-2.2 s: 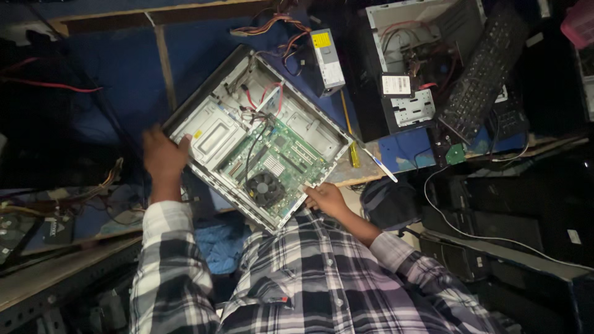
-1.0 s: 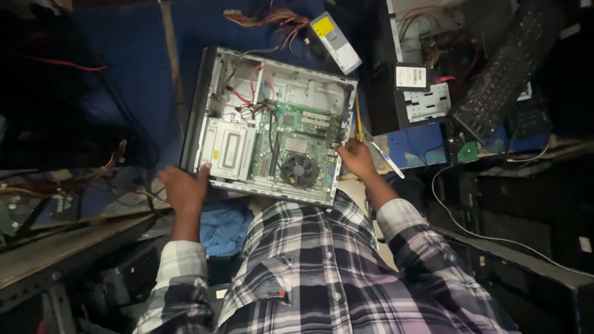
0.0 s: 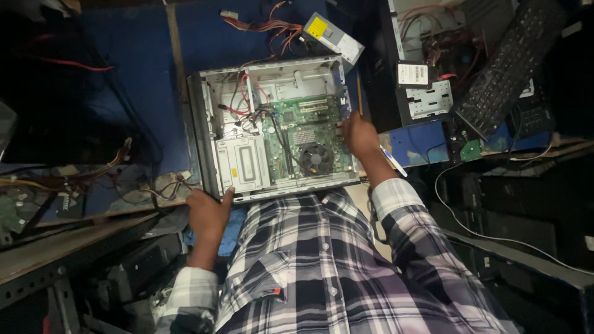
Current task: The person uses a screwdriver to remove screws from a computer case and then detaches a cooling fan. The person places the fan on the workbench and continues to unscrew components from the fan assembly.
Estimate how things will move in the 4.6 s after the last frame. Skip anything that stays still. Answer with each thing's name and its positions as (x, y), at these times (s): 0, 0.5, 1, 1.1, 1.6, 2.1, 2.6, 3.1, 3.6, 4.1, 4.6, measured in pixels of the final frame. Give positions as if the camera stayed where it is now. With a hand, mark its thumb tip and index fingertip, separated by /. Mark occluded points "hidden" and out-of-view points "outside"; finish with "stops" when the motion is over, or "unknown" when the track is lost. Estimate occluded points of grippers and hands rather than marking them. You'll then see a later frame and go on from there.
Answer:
yellow-handled screwdriver: (360, 102) (360, 102) (360, 102) (360, 102) (360, 102) (360, 102) (360, 102) (359, 125) (372, 129) (408, 154) (389, 155)
left hand: (233, 191)/(201, 196) (248, 179)/(228, 162) (304, 175)/(304, 170) (298, 162)/(298, 159) (254, 88)/(257, 77) (244, 110)/(240, 109) (247, 149)/(244, 137) (248, 176)/(244, 167) (246, 178)/(243, 168) (252, 177)/(249, 165) (336, 163)/(345, 144)
right hand: (345, 121)/(353, 119) (336, 159)/(345, 146) (336, 165)/(342, 153) (337, 166)/(343, 154) (336, 168)/(341, 157) (336, 167)/(339, 157) (335, 165)/(339, 156) (358, 150)/(370, 146) (384, 146)/(395, 140) (439, 152)/(454, 141) (382, 153)/(390, 136)

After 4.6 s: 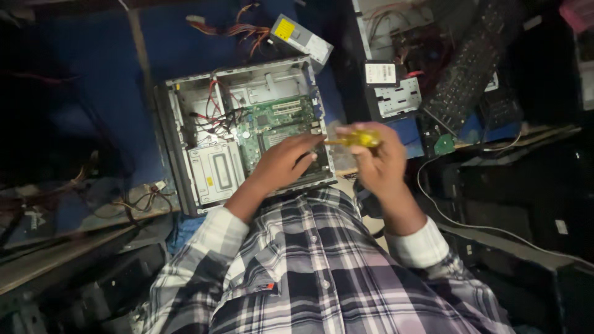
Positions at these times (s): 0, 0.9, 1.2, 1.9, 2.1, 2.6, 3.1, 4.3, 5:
yellow-handled screwdriver: (347, 140) (341, 135) (336, 132) (328, 133) (326, 135) (319, 141) (319, 136) hidden hidden
left hand: (313, 158)/(321, 138) (318, 150)/(317, 142) (316, 150)/(316, 142) (313, 152)/(316, 143) (311, 153)/(313, 144) (307, 147)/(300, 139) (315, 152)/(312, 142) (308, 149)/(309, 145) (319, 146)/(317, 136)
right hand: (354, 143)/(361, 126) (340, 143)/(342, 123) (336, 142)/(334, 124) (331, 143)/(330, 120) (329, 145)/(326, 124) (322, 146)/(310, 141) (310, 133)/(315, 145) (305, 140)/(322, 149) (318, 130)/(330, 142)

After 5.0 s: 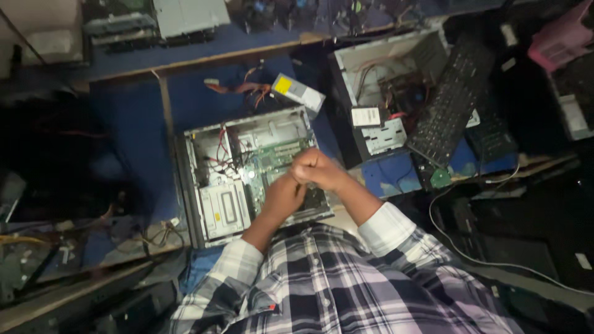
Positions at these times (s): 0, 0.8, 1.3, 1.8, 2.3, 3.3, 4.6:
yellow-handled screwdriver: hidden (304, 178) (311, 165) hidden hidden hidden (306, 181)
right hand: (297, 167)/(312, 178) (302, 161)/(308, 177) (297, 178)/(307, 160) (298, 152)/(315, 168) (289, 164)/(301, 175) (314, 151)/(328, 167) (300, 166)/(306, 177)

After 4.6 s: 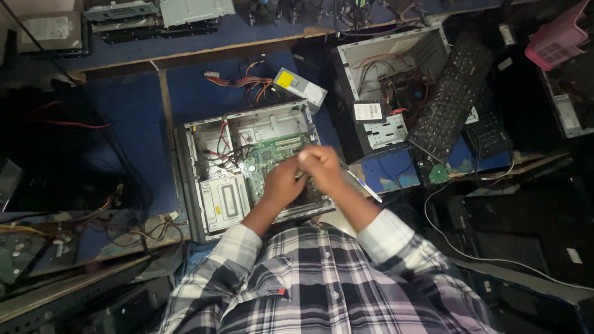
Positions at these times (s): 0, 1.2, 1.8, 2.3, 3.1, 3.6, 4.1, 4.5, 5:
yellow-handled screwdriver: (303, 171) (313, 156) (306, 156) (308, 159) (305, 153) (283, 179) (284, 182) (285, 185) (286, 186)
left hand: (307, 175)/(307, 164) (308, 173)/(308, 162) (306, 173)/(305, 162) (306, 174)/(309, 160) (302, 171)/(301, 162) (284, 192)/(280, 185) (285, 198)/(285, 183) (287, 198)/(288, 189) (288, 200)/(289, 192)
right hand: (297, 155)/(303, 166) (299, 162)/(309, 143) (304, 162)/(307, 143) (299, 167)/(301, 147) (304, 166)/(297, 132) (285, 189)/(273, 162) (285, 191)/(273, 166) (284, 193)/(271, 170) (286, 195)/(274, 172)

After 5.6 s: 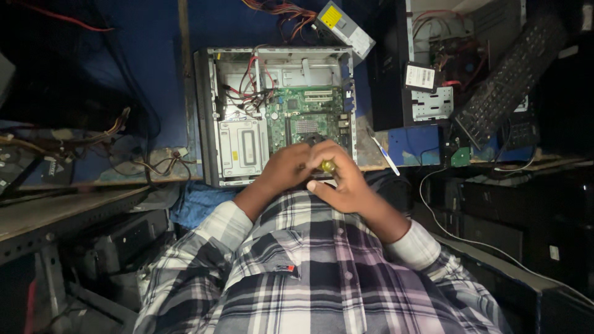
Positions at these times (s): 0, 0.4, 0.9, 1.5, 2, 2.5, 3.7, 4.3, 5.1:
yellow-handled screwdriver: (326, 166) (340, 181) (339, 175) (333, 173) (328, 158) hidden (329, 165) (329, 164) (326, 157)
left hand: (314, 169)/(314, 160) (315, 176)/(321, 170) (321, 172)/(322, 165) (316, 176)/(316, 169) (312, 163)/(314, 154) (310, 166)/(310, 158) (321, 167)/(317, 157) stops
right hand: (314, 181)/(316, 166) (323, 182)/(335, 190) (322, 179)/(332, 167) (328, 182)/(343, 181) (317, 178)/(324, 162) (326, 154)/(343, 164) (316, 203)/(329, 165) (323, 179)/(327, 170) (321, 174)/(324, 162)

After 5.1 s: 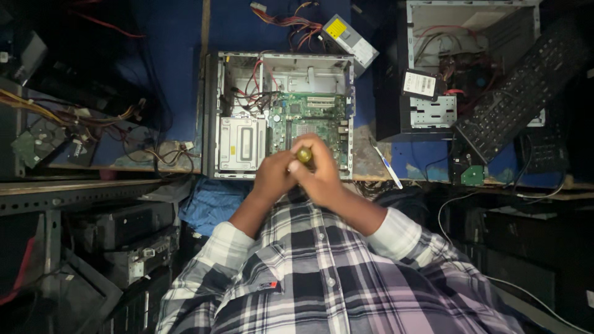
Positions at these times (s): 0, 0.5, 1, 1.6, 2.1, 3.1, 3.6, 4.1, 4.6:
yellow-handled screwdriver: (304, 155) (310, 160) (304, 179) (297, 176) (298, 158) (298, 163) (305, 166) (308, 161) (313, 156)
right hand: (290, 166)/(295, 157) (289, 171)/(306, 170) (274, 187)/(297, 184) (272, 190)/(291, 179) (286, 165)/(291, 157) (300, 178)/(303, 148) (315, 164)/(304, 148) (306, 172)/(302, 150) (314, 164)/(309, 141)

